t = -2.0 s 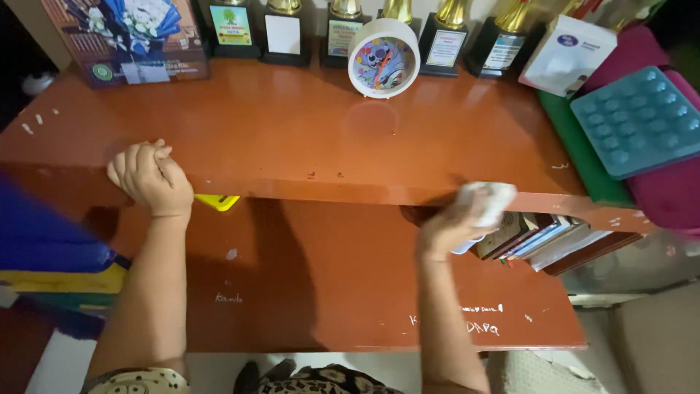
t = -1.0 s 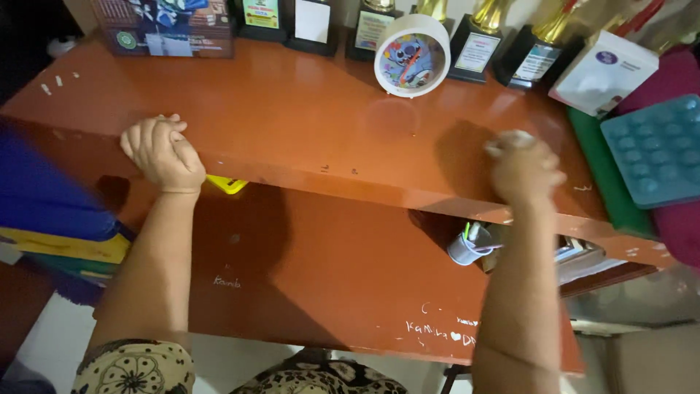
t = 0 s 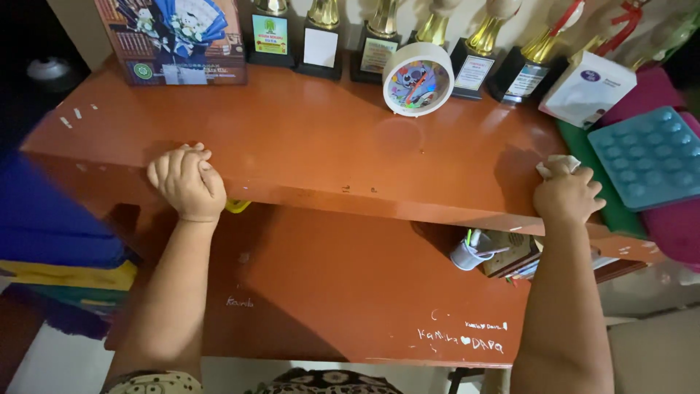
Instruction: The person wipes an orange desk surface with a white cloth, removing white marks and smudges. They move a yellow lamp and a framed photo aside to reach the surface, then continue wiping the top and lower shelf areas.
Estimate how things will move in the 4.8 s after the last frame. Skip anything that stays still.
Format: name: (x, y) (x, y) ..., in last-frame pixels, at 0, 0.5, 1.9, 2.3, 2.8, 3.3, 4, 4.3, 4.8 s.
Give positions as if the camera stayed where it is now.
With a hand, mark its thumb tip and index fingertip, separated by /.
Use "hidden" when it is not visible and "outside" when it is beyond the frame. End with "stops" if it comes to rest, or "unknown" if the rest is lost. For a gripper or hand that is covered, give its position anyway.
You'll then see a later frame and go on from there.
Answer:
crumpled white cloth: (559, 166) (564, 169) (524, 113) (561, 125) (496, 153) (566, 221) (689, 283) (626, 257) (652, 268)
left hand: (206, 159)/(209, 157) (194, 164)/(201, 165) (383, 158)/(364, 176) (380, 155)/(364, 173) (378, 157)/(362, 171) (376, 157)/(361, 160) (370, 152)/(357, 167) (368, 155)/(352, 175) (361, 154)/(344, 179)
right hand: (545, 172)/(559, 160) (549, 176)/(559, 167) (514, 127)/(526, 110) (536, 132)/(552, 124) (507, 173)/(498, 157) (535, 223)/(546, 206) (657, 260)/(686, 250) (584, 257)/(635, 247) outside

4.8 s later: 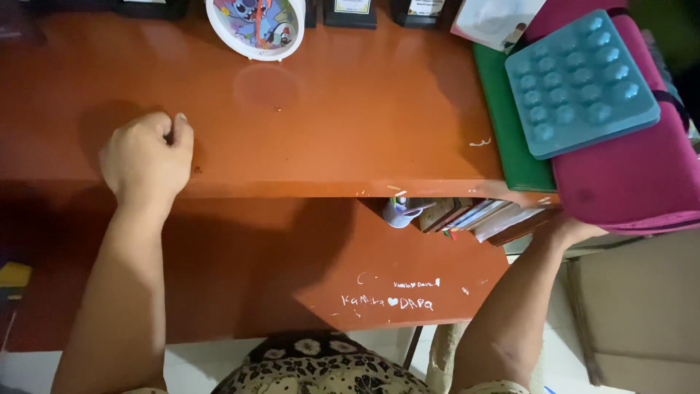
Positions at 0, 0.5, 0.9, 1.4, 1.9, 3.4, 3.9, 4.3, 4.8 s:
crumpled white cloth: (530, 208) (554, 216) (563, 219) (361, 260) (446, 248) (488, 242) (489, 262) (375, 261) (481, 270)
left hand: (182, 118)/(166, 152) (185, 116)/(170, 147) (188, 123)/(177, 150) (183, 124)/(180, 146) (307, 255)/(306, 227) (313, 290)/(294, 238) (311, 285)/(293, 233) (312, 278)/(293, 228) (312, 277)/(291, 227)
right hand: (599, 196)/(600, 188) (525, 197)/(558, 191) (558, 209)/(553, 193) (367, 281)/(366, 261) (431, 253)/(444, 242) (482, 254)/(487, 237) (476, 267)/(486, 253) (378, 285)/(372, 267) (471, 281)/(478, 264)

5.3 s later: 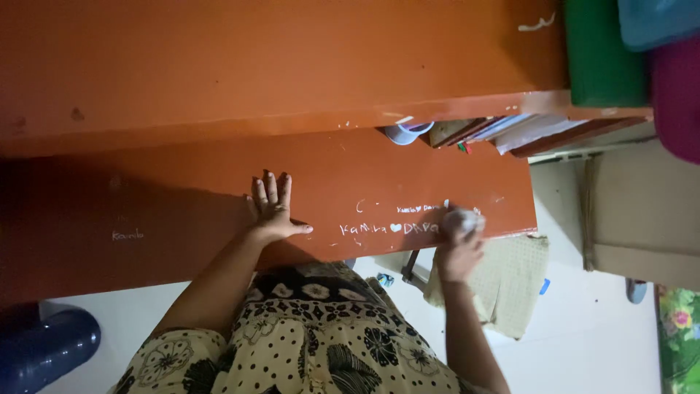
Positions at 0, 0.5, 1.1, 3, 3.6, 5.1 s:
crumpled white cloth: (464, 221) (502, 171) (343, 190) (256, 225) (403, 162) hidden
left hand: (310, 232)/(284, 175) (310, 235)/(285, 177) (308, 231)/(284, 174) (221, 226)/(196, 213) (214, 226)/(196, 216) (205, 223)/(186, 204)
right hand: (449, 236)/(457, 218) (485, 184)/(496, 164) (353, 219)/(350, 196) (272, 247)/(260, 227) (374, 171)/(396, 152) (156, 160)/(148, 129)

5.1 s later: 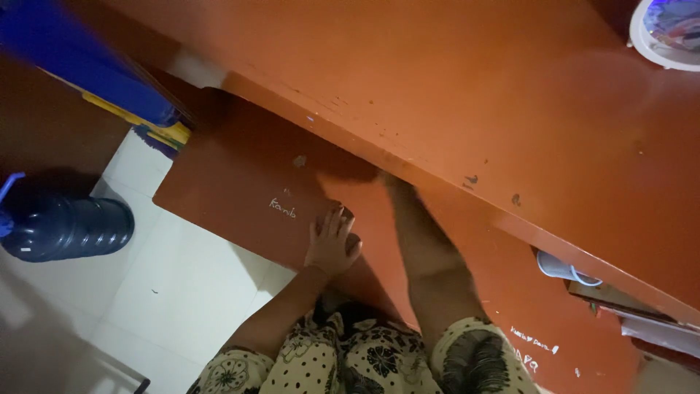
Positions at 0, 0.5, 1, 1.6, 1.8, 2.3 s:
crumpled white cloth: hidden (413, 179) (521, 283) (412, 273) (472, 307) (331, 262)
left hand: (359, 244)/(349, 215) (360, 243)/(348, 214) (362, 241)/(352, 213) (362, 245)/(355, 218) (343, 247)/(340, 220) (278, 217)/(272, 203)
right hand: (359, 172)/(368, 144) (404, 204)/(417, 182) (488, 283)/(517, 274) (409, 301)/(413, 278) (449, 324)/(468, 300) (337, 292)/(322, 267)

